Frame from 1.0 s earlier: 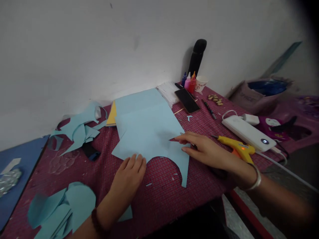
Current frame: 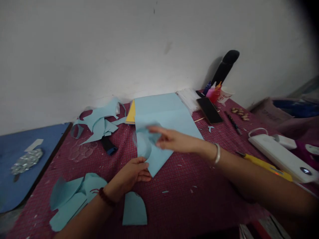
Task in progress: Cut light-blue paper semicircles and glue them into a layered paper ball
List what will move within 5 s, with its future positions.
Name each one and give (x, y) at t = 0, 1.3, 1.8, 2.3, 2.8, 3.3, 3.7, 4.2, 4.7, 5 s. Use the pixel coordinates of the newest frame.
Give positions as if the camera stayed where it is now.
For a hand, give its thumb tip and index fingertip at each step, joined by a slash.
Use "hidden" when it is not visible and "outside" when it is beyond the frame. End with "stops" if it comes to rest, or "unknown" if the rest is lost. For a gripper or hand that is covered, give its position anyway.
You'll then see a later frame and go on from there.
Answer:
light-blue paper offcut with curved cutouts: (154, 150) (150, 142) (148, 144) (149, 147) stops
light-blue paper quarter circle: (135, 210) (135, 210) (135, 210) (135, 210) (135, 210) (135, 210) (135, 210) (134, 210) (135, 211) (138, 197)
left hand: (153, 164)/(147, 165) (139, 159)/(138, 165) (138, 161)/(138, 164) (132, 163)/(133, 158) (159, 207)/(152, 173) (146, 186)/(145, 175) (126, 219)/(138, 190) (125, 210)/(132, 188) (127, 213)/(133, 189) (126, 200)/(124, 188)
right hand: (159, 148)/(148, 142) (160, 176)/(149, 168) (161, 175)/(149, 168) (159, 177)/(149, 169) (168, 172)/(159, 155) (163, 188)/(151, 172) (162, 185)/(151, 174) (159, 197)/(147, 189) (151, 196)/(140, 189) (144, 192)/(150, 196)

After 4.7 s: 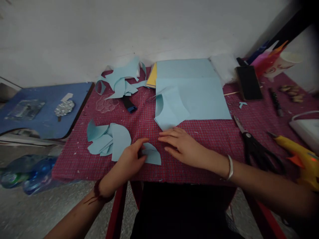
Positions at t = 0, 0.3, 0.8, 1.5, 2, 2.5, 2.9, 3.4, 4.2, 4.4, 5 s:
light-blue paper quarter circle: (151, 155) (158, 141) (165, 138) (171, 97) (165, 123) stops
left hand: (144, 156)/(150, 141) (148, 141)/(145, 134) (159, 136)/(154, 143) (155, 114)/(157, 114) (154, 121)/(159, 122) (152, 120)/(157, 120) (147, 122)/(155, 120) (143, 122)/(148, 121) (160, 144)/(166, 134) stops
right hand: (166, 147)/(157, 141) (162, 141)/(167, 145) (167, 136)/(172, 139) (172, 113)/(174, 116) (169, 118)/(170, 120) (169, 120)/(170, 122) (169, 120)/(170, 123) (169, 121)/(171, 124) (169, 120)/(170, 123) (169, 120)/(170, 123) (169, 120)/(173, 123)

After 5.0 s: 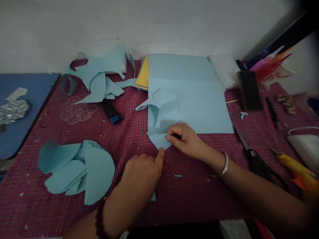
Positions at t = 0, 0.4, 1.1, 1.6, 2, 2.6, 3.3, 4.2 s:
left hand: (154, 167)/(162, 151) (156, 166)/(163, 151) (158, 165)/(163, 152) (154, 157)/(163, 154) (156, 148)/(160, 150) (157, 147)/(160, 152) (159, 151)/(165, 152) (162, 162)/(165, 152)
right hand: (166, 136)/(172, 141) (165, 137)/(169, 139) (164, 136)/(169, 138) (164, 136)/(168, 137) (164, 135)/(168, 138) (163, 136)/(168, 138) (168, 134)/(167, 134) (168, 134)/(166, 133)

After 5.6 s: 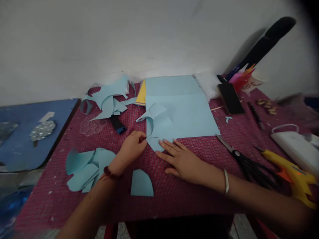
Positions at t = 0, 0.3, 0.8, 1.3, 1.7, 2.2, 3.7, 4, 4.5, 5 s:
light-blue paper offcut with curved cutouts: (160, 123) (160, 123) (163, 126) (162, 121) (166, 130) (174, 145) (176, 181) (167, 182) (180, 185) (192, 191)
light-blue paper quarter circle: (155, 144) (155, 144) (157, 144) (160, 137) (162, 149) (171, 170) (170, 223) (166, 225) (183, 230) (192, 235)
black-handled scissors: (243, 161) (243, 161) (243, 161) (243, 161) (243, 161) (243, 161) (244, 161) (277, 191) outside outside
left hand: (144, 140)/(146, 139) (146, 139)/(145, 141) (151, 138)/(149, 141) (159, 140)/(155, 141) (160, 152)/(154, 149) (172, 183)/(162, 181) (180, 223)/(164, 188) (171, 225)/(156, 193) (192, 232)/(176, 197) (203, 237)/(187, 199)
right hand: (165, 171)/(157, 154) (164, 171)/(157, 154) (164, 171)/(157, 154) (174, 150)/(167, 145) (165, 150)/(168, 162) (170, 179)/(175, 189) (256, 171)/(247, 155) (296, 217)/(260, 178) outside/(223, 238) outside/(220, 237)

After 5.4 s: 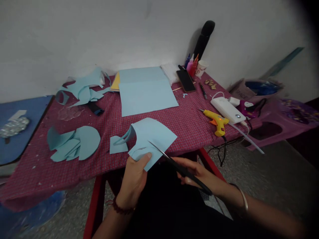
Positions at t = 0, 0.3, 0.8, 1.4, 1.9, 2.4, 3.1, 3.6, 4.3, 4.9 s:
light-blue paper offcut with curved cutouts: (153, 137) (152, 137) (156, 138) (163, 141) (169, 139) (174, 138) (179, 140) (179, 141) (180, 144) (181, 145)
light-blue paper quarter circle: (149, 155) (148, 155) (150, 156) (159, 160) (162, 162) (163, 160) (163, 161) (165, 164) (169, 169) (168, 169)
black-handled scissors: (180, 169) (180, 169) (184, 170) (185, 170) (185, 170) (187, 168) (189, 168) (188, 166) (188, 170) (190, 169)
left hand: (152, 152)/(149, 142) (153, 153)/(150, 143) (156, 154)/(152, 150) (164, 159)/(160, 155) (168, 161)/(166, 157) (171, 160)/(169, 155) (172, 163)/(171, 155) (173, 166)/(172, 161) (176, 171)/(175, 168) (175, 173)/(175, 168)
right hand: (183, 183)/(169, 160) (182, 180)/(170, 161) (186, 183)/(174, 164) (195, 185)/(173, 161) (194, 185)/(173, 161) (194, 184)/(177, 161) (202, 185)/(180, 163) (206, 182)/(179, 163) (199, 188)/(175, 163) (199, 186)/(179, 165)

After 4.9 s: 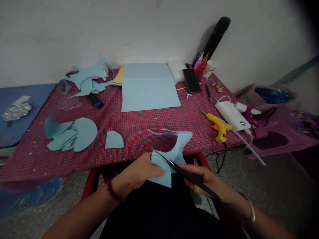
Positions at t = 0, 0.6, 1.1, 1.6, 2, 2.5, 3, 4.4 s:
light-blue paper offcut with curved cutouts: (177, 147) (177, 148) (177, 148) (178, 147) (178, 147) (177, 146) (173, 131) (173, 131)
light-blue paper quarter circle: (161, 171) (162, 177) (163, 178) (162, 174) (161, 178) (160, 178) (149, 156) (135, 179)
black-handled scissors: (184, 173) (184, 175) (185, 175) (185, 174) (189, 174) (189, 174) (182, 164) (172, 186)
left hand: (168, 176)/(169, 171) (167, 182)/(165, 177) (166, 181)/(166, 177) (165, 179)/(163, 174) (162, 181)/(162, 176) (162, 181)/(162, 177) (157, 157)/(153, 151) (141, 181)/(139, 166)
right hand: (191, 192)/(173, 167) (196, 196)/(171, 168) (196, 197)/(171, 167) (191, 192)/(172, 168) (194, 192)/(174, 168) (192, 187)/(174, 166) (193, 186)/(169, 153) (178, 213)/(160, 171)

